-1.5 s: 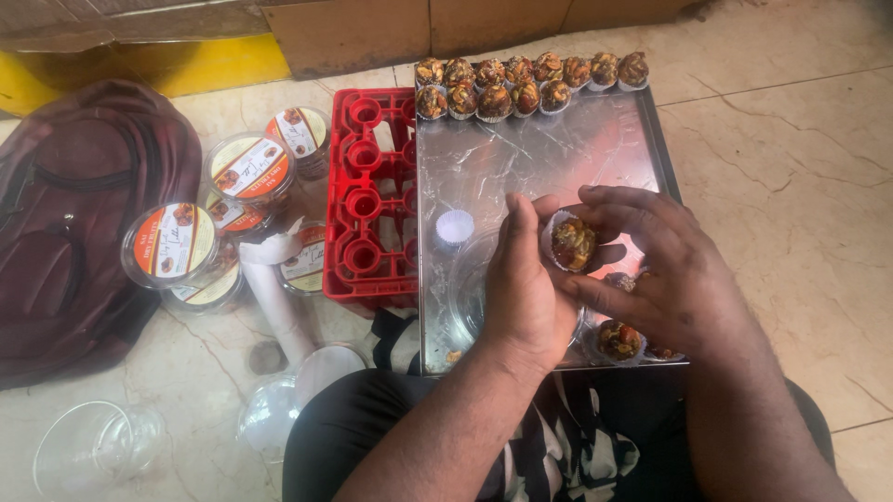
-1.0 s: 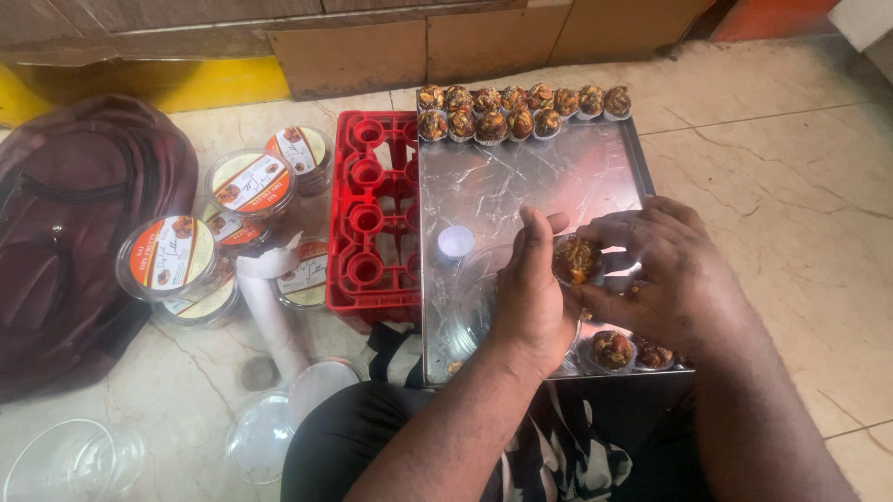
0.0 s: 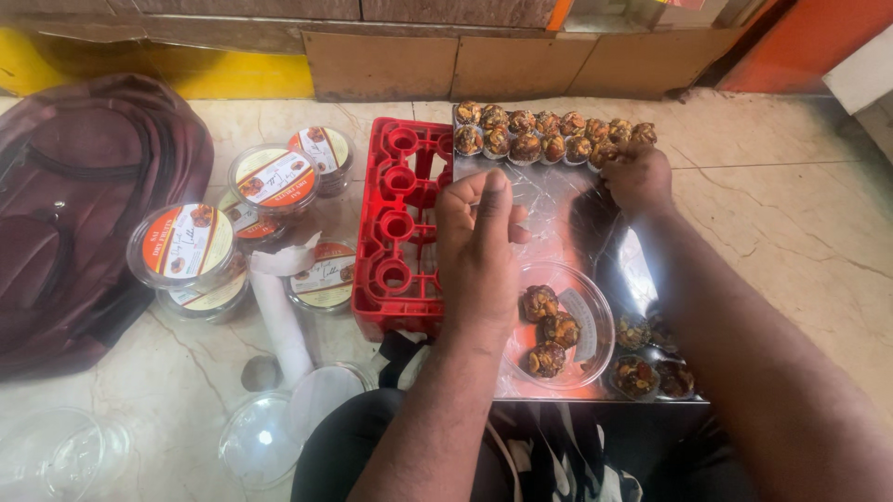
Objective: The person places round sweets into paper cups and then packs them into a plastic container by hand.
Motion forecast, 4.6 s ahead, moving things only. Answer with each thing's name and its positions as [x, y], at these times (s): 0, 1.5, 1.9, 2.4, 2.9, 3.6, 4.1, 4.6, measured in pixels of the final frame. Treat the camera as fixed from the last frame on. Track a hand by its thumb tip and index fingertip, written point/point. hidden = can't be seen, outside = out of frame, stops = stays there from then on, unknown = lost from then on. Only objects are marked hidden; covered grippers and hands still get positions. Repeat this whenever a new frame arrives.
round nut sweet: [539, 303] hidden hidden [549, 295] [657, 298] [690, 320] [697, 281] [681, 274]
white paper cup: hidden [491, 257] [488, 242] [475, 213] [496, 204] [585, 243] [554, 241] [580, 244]
left hand: [495, 179]/[499, 185] [482, 272]/[478, 262] [490, 257]/[483, 246] [489, 222]/[469, 223] [520, 210]/[498, 214] [579, 237]/[567, 247] [560, 234]/[546, 206] [556, 218]/[553, 211]
right hand: [604, 166]/[612, 149] [550, 332]/[517, 299] [552, 318]/[521, 296] [550, 311]/[538, 281] [704, 237]/[665, 242] [697, 254]/[695, 311] [712, 254]/[705, 251] [690, 248]/[692, 251]

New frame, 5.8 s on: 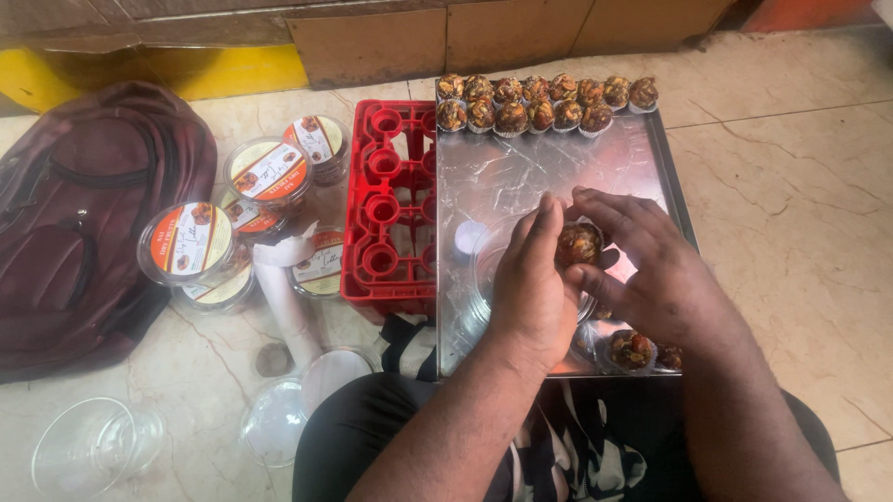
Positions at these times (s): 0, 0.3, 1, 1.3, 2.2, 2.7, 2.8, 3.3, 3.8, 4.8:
round nut sweet: [578, 245] [592, 237] [643, 129] [625, 120] stops
round nut sweet: [544, 306] [544, 306] [544, 306] [544, 306] [544, 306] [545, 313] [544, 315] [631, 221] [693, 264] [686, 266]
white paper cup: [578, 255] [591, 249] hidden hidden [622, 134] stops
white paper cup: [472, 237] [472, 237] [472, 237] [472, 237] [472, 237] [471, 235] [473, 236] [445, 182] [511, 190] [563, 227]
left hand: [544, 202]/[572, 201] [563, 203]/[578, 203] [540, 193]/[518, 175] [535, 187]/[510, 168] [456, 243]/[460, 245] [466, 247]/[461, 240] [473, 252]/[465, 240] [466, 202]/[451, 195] [520, 207]/[505, 200] [581, 233]/[560, 229]
right hand: [573, 275]/[580, 202] [589, 267]/[592, 203] [628, 138]/[645, 126] [620, 129]/[624, 124] [643, 131]/[649, 117] [537, 335]/[502, 298] [537, 332]/[491, 297] [660, 240]/[586, 207] [749, 197]/[712, 246] [713, 198]/[695, 253]

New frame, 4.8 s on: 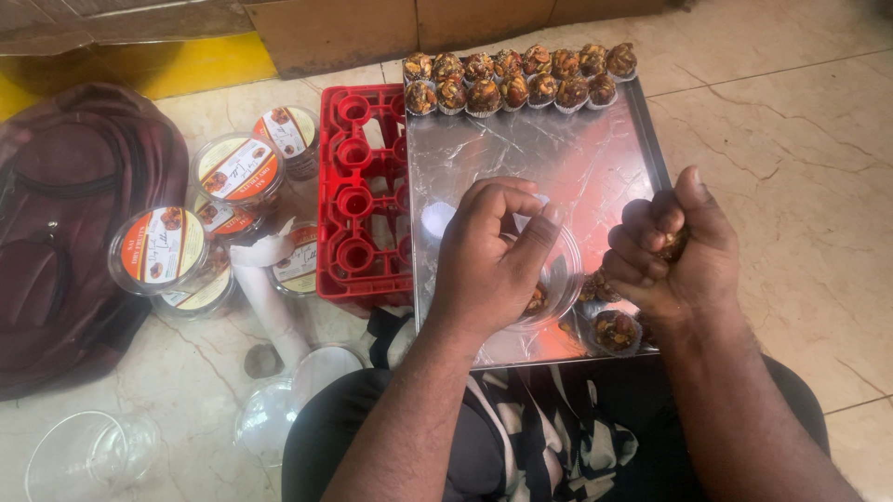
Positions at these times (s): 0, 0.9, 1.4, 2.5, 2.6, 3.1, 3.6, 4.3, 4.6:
round nut sweet: [671, 243] [634, 264] [649, 204] [603, 249] [608, 253] [668, 96] [638, 88] [629, 87] [631, 90]
white paper cup: [530, 212] [561, 232] [535, 228] [592, 263] [595, 268] [656, 105] [636, 102] stops
left hand: [556, 216]/[536, 212] [563, 228]/[561, 202] [535, 221]/[528, 197] [573, 221]/[587, 216] [579, 222]/[591, 216] [590, 217]/[581, 201] [589, 215]/[572, 198] [596, 224]/[581, 205] [594, 226]/[576, 207]
right hand: [698, 169]/[680, 228] [643, 199]/[644, 247] [640, 221]/[654, 170] [603, 285]/[608, 232] [608, 286]/[605, 229] [651, 120]/[671, 92] [637, 96]/[647, 80] [632, 95]/[637, 81] [625, 120]/[643, 80]

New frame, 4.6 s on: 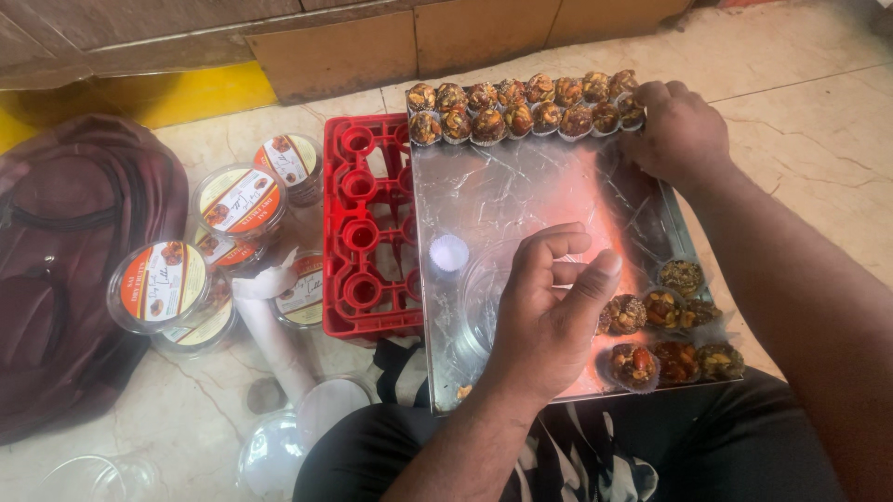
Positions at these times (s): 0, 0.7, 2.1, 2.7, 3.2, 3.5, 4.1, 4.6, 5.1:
round nut sweet: hidden hidden [539, 337] [545, 345] [630, 298] [679, 302] [688, 236] [677, 269] [643, 228]
white paper cup: [448, 252] [448, 252] [448, 252] [452, 264] [444, 261] [420, 255] [467, 231] [468, 217] [553, 257]
left hand: [609, 265]/[585, 239] [611, 269]/[585, 239] [446, 270]/[446, 267] [473, 289]/[452, 276] [452, 270]/[441, 271] [444, 253]/[426, 260] [434, 188]/[466, 218] [469, 197]/[445, 169] [524, 236]/[521, 217]
right hand: [626, 141]/[643, 101] [611, 149]/[635, 94] [544, 341]/[531, 298] [545, 369]/[533, 354] [660, 250]/[641, 279] [696, 236]/[685, 283] [670, 232]/[681, 222] [683, 210]/[687, 253] [629, 240]/[648, 197]

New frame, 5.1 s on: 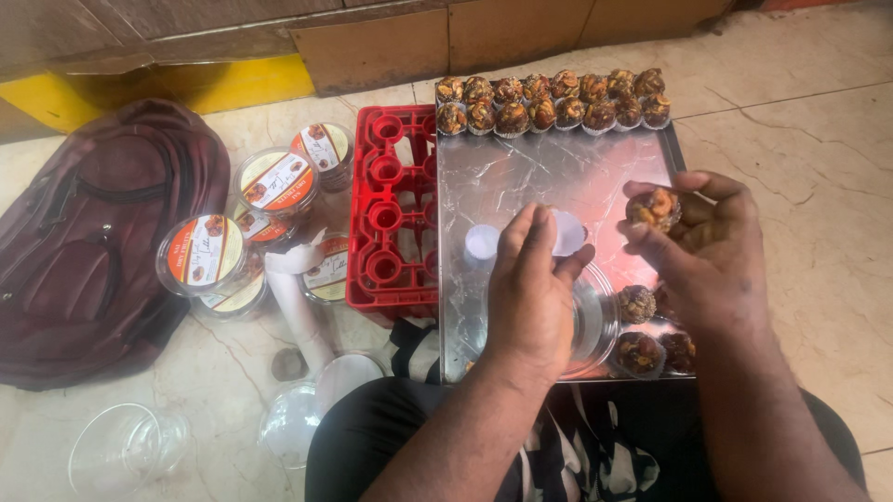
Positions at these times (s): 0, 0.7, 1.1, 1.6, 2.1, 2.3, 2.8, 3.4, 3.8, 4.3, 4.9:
round nut sweet: [652, 211] [602, 259] [582, 186] [472, 148] [460, 139] [458, 140] stops
white paper cup: [564, 233] [596, 272] [578, 199] [470, 161] [460, 151] [459, 153] stops
clear plastic tub without lid: [553, 315] [553, 315] [553, 315] [553, 315] [553, 315] [553, 315] [553, 315] [553, 315] [551, 307] [402, 289] [125, 431]
left hand: [538, 213]/[540, 202] [565, 228]/[595, 220] [507, 181]/[477, 159] [403, 164]/[371, 155] [393, 159]/[366, 155] [395, 161]/[368, 154] [472, 253]/[473, 239] [461, 273]/[462, 256] [467, 278]/[492, 238] [417, 344]/[400, 334] [189, 427]/[176, 439]
right hand: [640, 224]/[661, 185] [598, 297]/[606, 230] [589, 217]/[598, 172] [486, 164]/[478, 132] [475, 156]/[474, 123] [477, 161]/[479, 115] [619, 220]/[617, 193] [640, 257]/[643, 225] [624, 305]/[604, 263] [642, 258]/[636, 234] [605, 279]/[614, 249]

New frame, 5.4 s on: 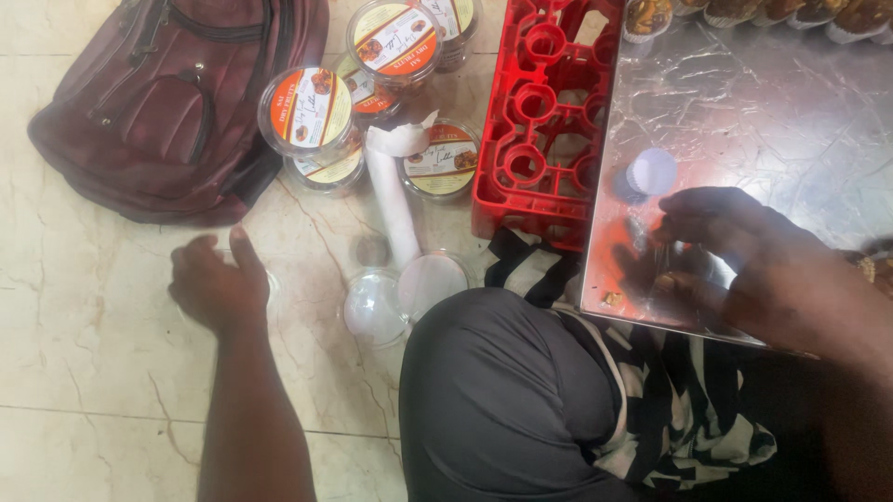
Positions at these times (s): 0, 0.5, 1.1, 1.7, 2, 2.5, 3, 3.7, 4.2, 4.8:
plastic tub with orange-labelled lid: [307, 110] [285, 109] [757, 282] [708, 282] [713, 284] [716, 273] [719, 280] [750, 269] [746, 266] [738, 255]
left hand: [237, 231]/[218, 242] [259, 140]/[258, 142] [596, 215]/[614, 181] [634, 259]/[622, 225] [646, 259]/[627, 239] [709, 193]/[656, 196] [698, 201]/[662, 186] [702, 180]/[650, 206] [721, 188]/[684, 194] [682, 174]/[656, 198]
right hand: [683, 291]/[672, 219] [670, 317]/[653, 254] [795, 347]/[811, 215] [751, 272]/[746, 261] [746, 264]/[750, 258] [734, 232]/[734, 211] [711, 234]/[722, 218] [753, 221]/[773, 180] [765, 212]/[754, 178] [759, 272]/[750, 204]

